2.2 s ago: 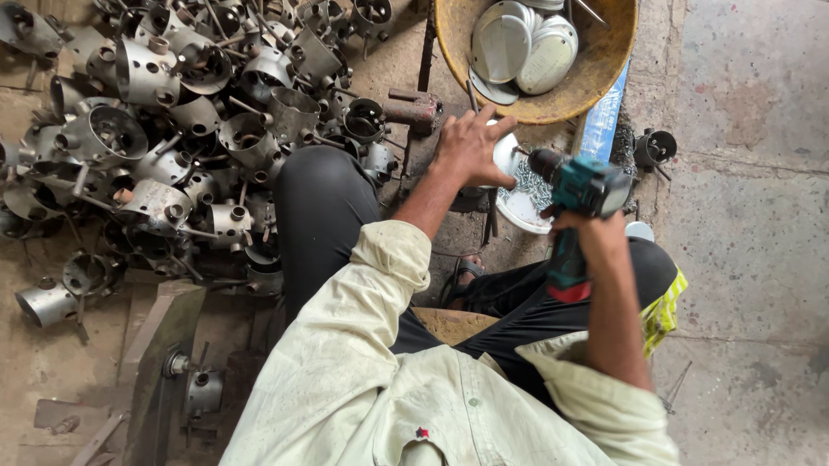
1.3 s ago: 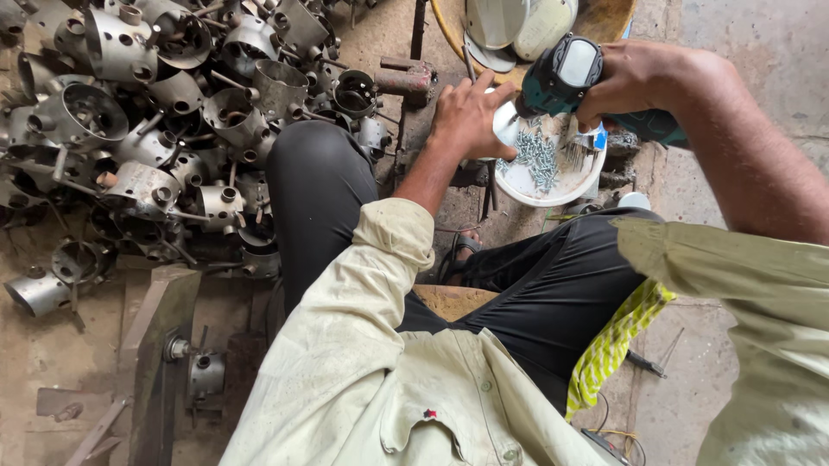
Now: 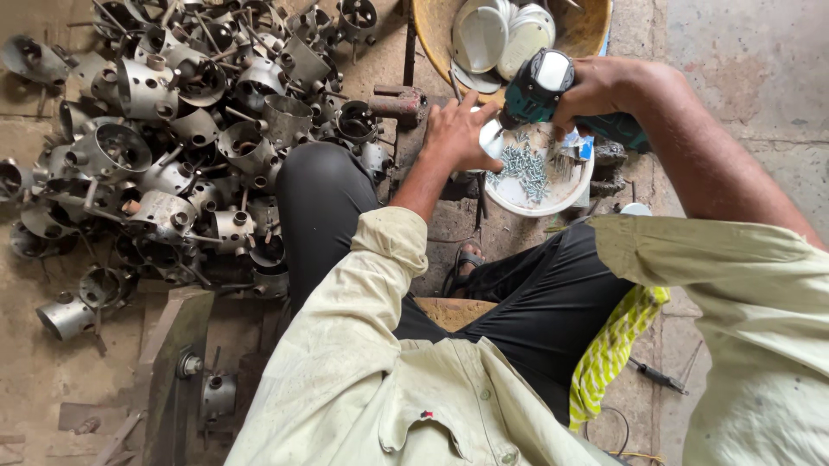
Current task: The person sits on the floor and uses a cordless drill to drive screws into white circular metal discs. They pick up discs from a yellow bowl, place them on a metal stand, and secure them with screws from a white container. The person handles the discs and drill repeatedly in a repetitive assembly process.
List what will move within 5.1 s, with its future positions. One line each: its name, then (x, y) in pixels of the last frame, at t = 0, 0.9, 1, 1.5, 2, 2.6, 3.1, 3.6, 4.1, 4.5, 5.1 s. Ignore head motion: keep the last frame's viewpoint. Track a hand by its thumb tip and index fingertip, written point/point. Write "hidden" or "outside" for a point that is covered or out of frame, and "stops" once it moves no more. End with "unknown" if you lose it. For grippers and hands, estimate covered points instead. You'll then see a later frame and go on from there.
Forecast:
teal cordless drill: (541, 88) (576, 327) (557, 346) (522, 384) (530, 365) stops
metal housing with white lid: (488, 137) (458, 149) (459, 148) (502, 177) (674, 291) hidden hidden hidden hidden hidden hidden
round metal housing with rods: (233, 230) (233, 230) (233, 230) (233, 230) hidden hidden (189, 234) (209, 221) (194, 220) (249, 109) (467, 138)
left hand: (495, 174)/(495, 105) (443, 135)/(426, 123) (443, 138)/(428, 124) (475, 163)/(477, 153) (671, 287)/(698, 241) (263, 140)/(255, 116) (203, 227)/(162, 212) (241, 224)/(190, 215) (184, 229)/(165, 224) (181, 112)/(149, 88) (405, 138)/(414, 117)
right hand: (563, 137)/(558, 122) (570, 366)/(618, 302) (557, 383)/(596, 311) (565, 442)/(563, 366) (730, 339)/(747, 317) unknown

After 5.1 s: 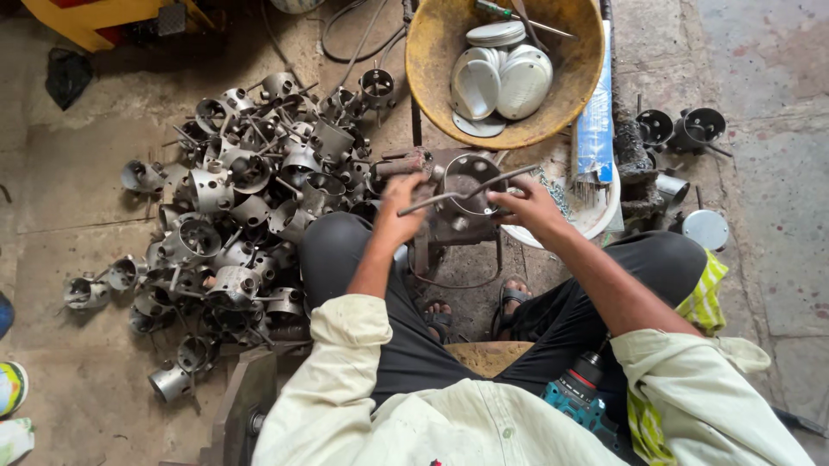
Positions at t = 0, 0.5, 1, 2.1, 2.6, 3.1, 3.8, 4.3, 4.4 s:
white metal disc: (475, 88) (475, 88) (492, 90) (401, 189) (504, 193) (561, 192) (638, 191) (635, 206) (635, 208)
yellow-green striped cloth: (702, 298) (702, 298) (702, 298) (702, 298) (775, 264) (675, 201) (694, 297) (671, 195) (687, 183)
left hand: (420, 197)/(424, 179) (466, 155)/(461, 121) (497, 126)/(483, 51) (356, 184)/(417, 151) (473, 166)/(533, 158) (596, 145)/(645, 149) (598, 164)/(613, 161) (633, 184)/(654, 179) (624, 185)/(644, 179)
right hand: (492, 196)/(490, 189) (530, 167)/(542, 183) (590, 161)/(594, 157) (737, 191)/(747, 186) outside (616, 230)/(614, 181) (673, 212)/(680, 195) (632, 221)/(631, 184) (655, 207)/(658, 171)

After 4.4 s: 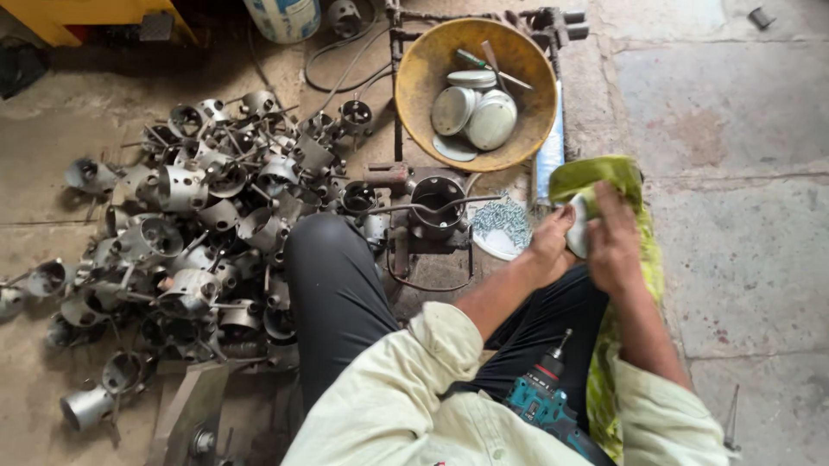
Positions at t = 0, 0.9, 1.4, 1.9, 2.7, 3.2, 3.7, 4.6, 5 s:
teal cordless drill: (539, 399) (539, 399) (539, 399) (539, 399) (546, 413) (547, 419) (542, 405) (579, 274) (550, 299)
white metal disc: (579, 225) (432, 179) (428, 187) (449, 180) (449, 180) (449, 180) (449, 180) (449, 180) (446, 197)
yellow-green striped cloth: (622, 201) hidden hidden hidden (524, 282) stops
small silver screw: hidden hidden hidden (577, 259) (578, 329) (576, 332) (571, 334) (645, 151) (513, 189)
left hand: (570, 207)/(585, 203) (435, 218)/(442, 161) (416, 227)/(446, 171) (528, 302)/(513, 283) (562, 384)/(551, 344) (560, 388)/(550, 344) (556, 379)/(549, 339) (489, 198)/(458, 133) (451, 192)/(427, 168)
right hand: (598, 219)/(600, 189) (491, 224)/(486, 203) (496, 215)/(486, 203) (581, 266)/(584, 255) (584, 333)/(574, 328) (584, 335)/(573, 330) (574, 337)/(564, 330) (586, 248)/(583, 220) (508, 282)/(558, 244)

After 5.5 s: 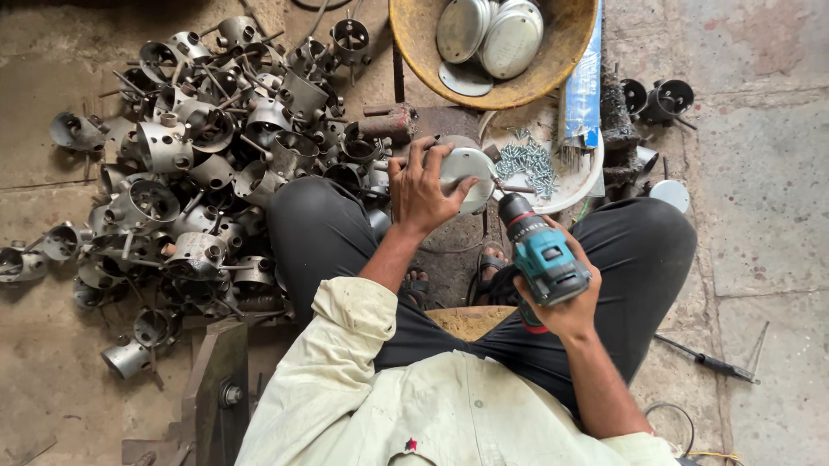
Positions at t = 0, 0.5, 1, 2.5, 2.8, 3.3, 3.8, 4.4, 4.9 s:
teal cordless drill: (547, 261) (523, 242) (533, 242) (526, 191) (519, 171) (492, 107) (467, 65) (459, 69) (456, 70)
round metal housing with rods: (464, 185) (467, 177) (469, 184) (470, 178) (472, 175) (467, 168) (464, 162) stops
white metal disc: (466, 179) (470, 173) (470, 178) (473, 170) (475, 169) (470, 154) (468, 147) stops
small silver screw: (494, 179) (480, 172) (488, 168) hidden hidden hidden (450, 123) stops
left hand: (476, 183)/(449, 148) (483, 186)/(472, 145) (458, 172)/(461, 142) (470, 166)/(475, 140) (463, 157)/(468, 133) (458, 136)/(460, 114) (457, 130)/(459, 112) stops
right hand: (513, 281)/(548, 223) (495, 263)/(526, 206) (501, 262)/(534, 207) (520, 230)/(527, 182) (522, 208)/(530, 172) (516, 147)/(513, 119) (504, 106)/(504, 88) (501, 109)/(504, 89) (499, 108)/(495, 79)

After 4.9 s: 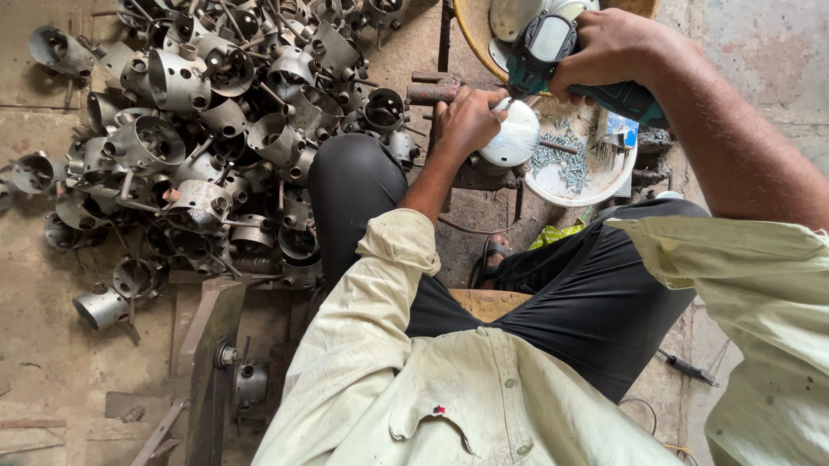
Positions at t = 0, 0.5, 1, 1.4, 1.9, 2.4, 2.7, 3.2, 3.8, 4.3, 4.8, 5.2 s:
teal cordless drill: (541, 52) (563, 41) (769, 175) (785, 206) (760, 201) (574, 250) (574, 246) (577, 248) (609, 234) (623, 230) (605, 249) (569, 256)
round metal housing with rods: (505, 149) (502, 154) (493, 150) (493, 150) (493, 150) (493, 150) (493, 150) (493, 150) (488, 162) (491, 158) (495, 155) (493, 150)
white metal disc: (509, 133) (506, 139) (493, 136) (493, 136) (493, 136) (493, 136) (493, 136) (493, 136) (490, 142) (493, 141) (496, 138) (495, 133)
small silver screw: hidden hidden hidden hidden hidden (518, 164) (519, 162) (525, 168) (557, 146) (580, 130) (553, 159) (520, 178)
left hand: (504, 115)/(505, 95) (503, 119)/(504, 100) (565, 192)/(573, 186) (562, 196)/(562, 196) (585, 176)/(585, 166) (496, 142)/(501, 143) (510, 149)/(521, 154) (518, 151)/(523, 160) (499, 137)/(485, 113) (497, 185)/(481, 102) (493, 185)/(493, 96) (490, 176)/(492, 91)
right hand: (566, 100)/(564, 69) (586, 82)/(583, 43) (753, 171)/(731, 146) (776, 196)/(750, 173) (697, 207)/(701, 178) (528, 271)/(532, 248) (525, 268)/(525, 239) (525, 269)/(523, 241) (555, 252)/(568, 222) (571, 244)/(590, 212) (560, 263)/(601, 227) (534, 274)/(567, 236)

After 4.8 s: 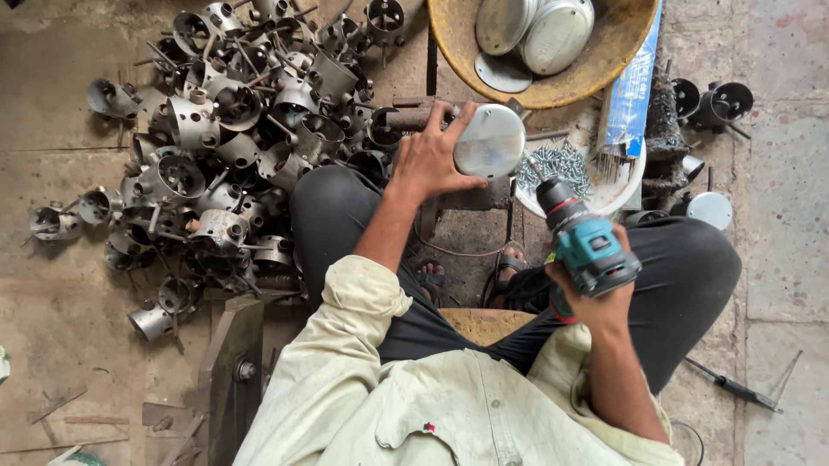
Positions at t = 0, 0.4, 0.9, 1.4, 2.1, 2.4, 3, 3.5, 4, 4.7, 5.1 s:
teal cordless drill: (592, 251) (558, 259) (540, 241) (534, 209) (532, 148) (519, 110) (508, 99) (503, 103) stops
round metal housing with rods: (487, 158) (485, 153) (487, 152) (493, 150) (490, 135) (484, 130) (482, 127) (480, 128) stops
white metal disc: (488, 141) (486, 136) (490, 137) (496, 132) (493, 119) (487, 115) (482, 113) stops
small silver screw: (531, 160) (503, 181) (488, 177) (482, 175) hidden hidden hidden hidden hidden hidden hidden
left hand: (480, 190)/(470, 103) (478, 181)/(467, 98) (476, 184)/(466, 98) (479, 184)/(471, 96) (481, 171)/(464, 84) (479, 165)/(456, 83) stops
right hand: (546, 267)/(586, 228) (523, 279)/(555, 238) (514, 267)/(541, 221) (542, 241)/(537, 183) (552, 193)/(539, 146) (552, 157)/(547, 121) (549, 138)/(534, 111) (550, 135)/(530, 109) (552, 135)/(534, 110) (555, 134)/(540, 113) (553, 134)/(543, 118)

